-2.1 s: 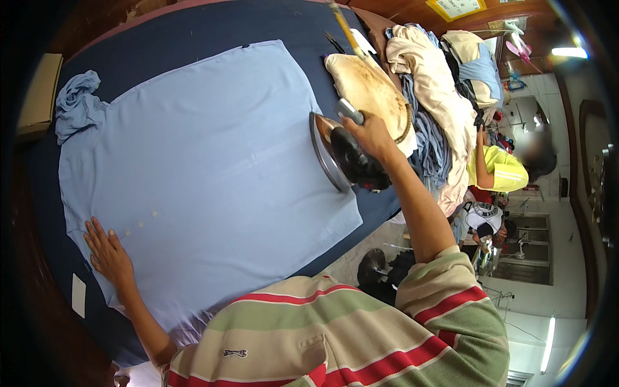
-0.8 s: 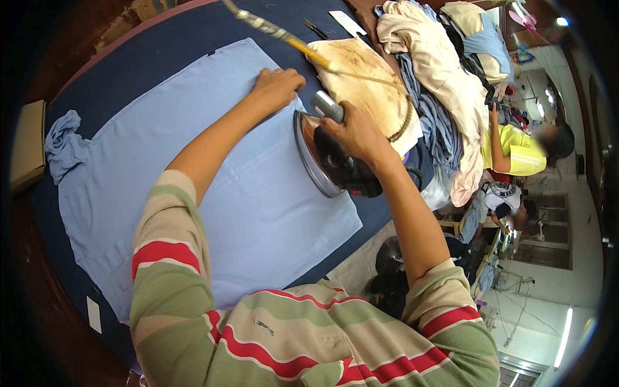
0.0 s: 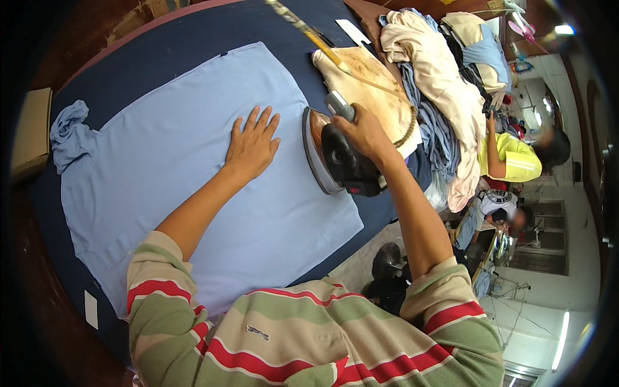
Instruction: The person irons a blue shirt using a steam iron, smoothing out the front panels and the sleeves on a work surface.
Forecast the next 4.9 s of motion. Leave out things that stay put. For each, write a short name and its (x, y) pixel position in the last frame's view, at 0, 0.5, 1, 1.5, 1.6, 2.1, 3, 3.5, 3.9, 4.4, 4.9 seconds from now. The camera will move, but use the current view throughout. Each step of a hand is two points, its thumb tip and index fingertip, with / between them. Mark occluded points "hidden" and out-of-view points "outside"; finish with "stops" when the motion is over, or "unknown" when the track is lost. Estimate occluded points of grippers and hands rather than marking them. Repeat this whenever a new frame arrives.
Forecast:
light blue long-sleeved shirt: (198, 174) (198, 174) (198, 174) (198, 174) (198, 174) (198, 174) (198, 174) (188, 159) (207, 154) (198, 130) hidden
black and silver steam iron: (340, 155) (349, 169) (354, 184) (399, 170) (402, 142) (401, 133) (398, 116) stops
left hand: (274, 140)/(275, 115) (274, 138)/(277, 115) (291, 116)/(302, 106) (303, 254)/(307, 238) (313, 263)/(317, 251) (268, 299)/(266, 279) (231, 316)/(230, 314) (161, 334)/(161, 332) (83, 214)/(77, 214) unknown
right hand: (336, 119)/(347, 114) (347, 136)/(358, 130) (357, 157)/(368, 146) (403, 136)/(405, 128) (405, 108)/(407, 97) (247, 83)/(240, 70) (145, 180)/(134, 174) (173, 318)/(174, 308) (197, 316)/(192, 310) (267, 198)/(249, 155) unknown

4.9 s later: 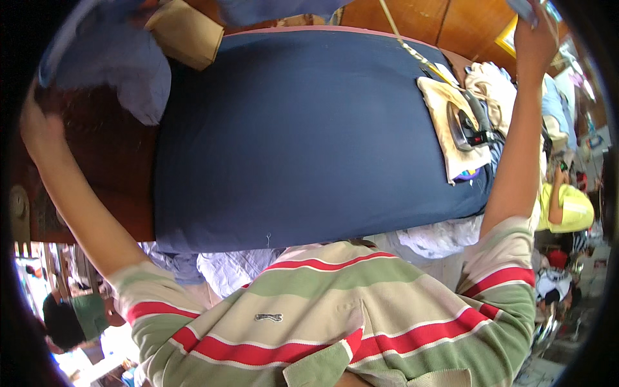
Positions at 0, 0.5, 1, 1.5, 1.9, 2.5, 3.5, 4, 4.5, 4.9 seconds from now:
light blue long-sleeved shirt: (121, 53) (272, 129) (276, 138) (278, 136) (281, 140) (275, 142) (275, 135) stops
right hand: (518, 19)/(523, 5) (390, 143)/(381, 137) (378, 146)/(372, 130) (405, 125)/(404, 131) (408, 119)/(410, 125) (394, 149)/(389, 143) (406, 138)/(404, 132) (399, 134)/(401, 131) (403, 126)/(401, 124) (384, 141)/(380, 135)

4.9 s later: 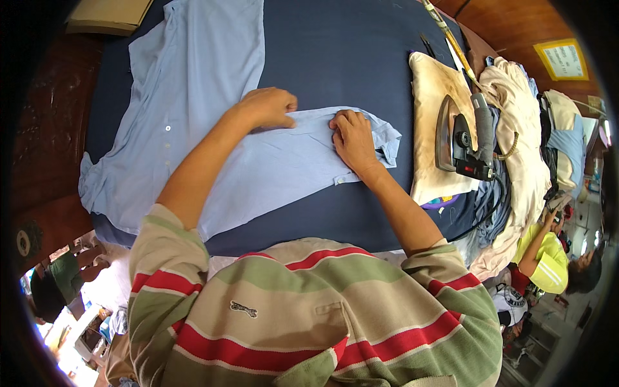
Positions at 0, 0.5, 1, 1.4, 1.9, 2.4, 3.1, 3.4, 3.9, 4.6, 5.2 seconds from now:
black and silver steam iron: (462, 139) (462, 139) (462, 139) (462, 139) (462, 139) (460, 137) (329, 140) (313, 145) (308, 123) (285, 160) (295, 170)
left hand: (291, 124)/(287, 112) (281, 126)/(280, 112) (285, 167)/(271, 136) (284, 205)/(284, 193) (282, 192)/(281, 185) (309, 160)/(307, 133) (263, 103)/(260, 86) (256, 106)/(247, 103) (300, 170)/(301, 155) (226, 223)/(225, 219) (222, 223)/(223, 219)
right hand: (336, 132)/(332, 124) (339, 134)/(338, 110) (347, 135)/(348, 106) (311, 149)/(298, 131) (313, 148)/(305, 122) (472, 111)/(485, 103) (335, 122)/(327, 94) (297, 146)/(309, 119) (287, 100)/(304, 83) (283, 158)/(283, 133) (311, 189)/(304, 170)

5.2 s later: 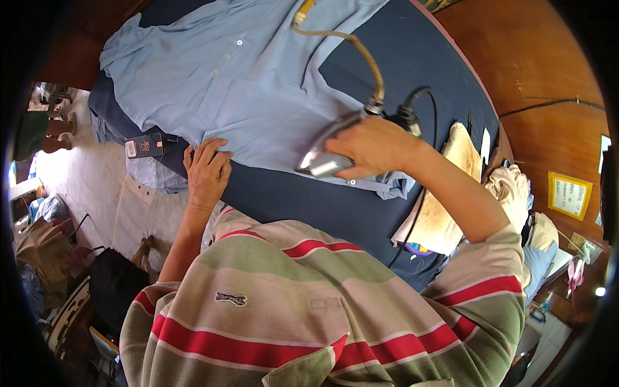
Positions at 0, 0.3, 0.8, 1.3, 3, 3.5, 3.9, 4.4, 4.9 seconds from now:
light blue long-sleeved shirt: (253, 56) (253, 56) (253, 56) (253, 56) (279, 64) outside outside (191, 66) (217, 79)
black and silver steam iron: (343, 147) (360, 153) (371, 117) (370, 114) hidden (460, 194) stops
left hand: (223, 160)/(226, 157) (223, 161)/(226, 158) (223, 162)/(227, 158) (231, 161)/(233, 159) (208, 171)/(211, 162) unknown
right hand: (339, 173)/(340, 154) (354, 185)/(359, 165) (361, 107)/(372, 96) (363, 104)/(374, 90) (216, 29)/(210, 35) unknown

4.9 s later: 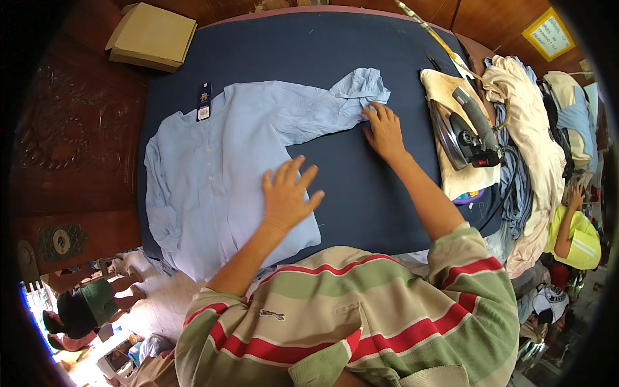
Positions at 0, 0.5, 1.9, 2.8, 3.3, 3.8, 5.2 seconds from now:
light blue long-sleeved shirt: (232, 179) (230, 169) (250, 165) (236, 166) (233, 160) (233, 164) (230, 172)
left hand: (315, 194)/(313, 170) (230, 229)/(243, 215) (274, 93)/(277, 91) (327, 165)/(325, 147) (299, 151)/(307, 142) (306, 170)/(312, 160) (296, 109)/(289, 91)
right hand: (367, 125)/(364, 114) (395, 90)/(391, 90) (379, 127)/(378, 129) (391, 138)/(390, 130) (387, 132)/(389, 126) (391, 154)/(394, 148) (356, 131)/(353, 111)

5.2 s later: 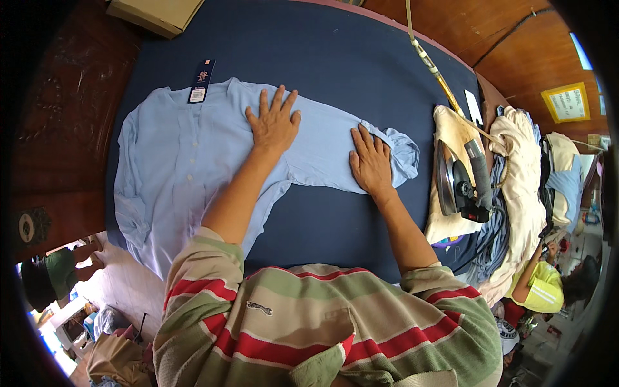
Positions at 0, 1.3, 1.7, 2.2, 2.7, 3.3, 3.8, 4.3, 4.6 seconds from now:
black and silver steam iron: (462, 184) (462, 184) (462, 184) (462, 184) (462, 184) (463, 181) (444, 174) (333, 141) (334, 170)
left hand: (295, 114)/(293, 92) (352, 151)/(357, 141) (355, 155)/(365, 142) (349, 147)/(358, 135) (297, 113)/(297, 93) (314, 194)/(320, 180) (334, 185)/(337, 177) (292, 183)/(296, 178) (286, 184)/(289, 181)
right hand: (354, 153)/(356, 131) (368, 139)/(374, 131) (357, 182)/(365, 170) (370, 131)/(365, 133) (349, 150)/(352, 128) (472, 153)/(492, 139) (447, 163)/(459, 145) (325, 122)/(329, 97) (319, 173)/(332, 142)

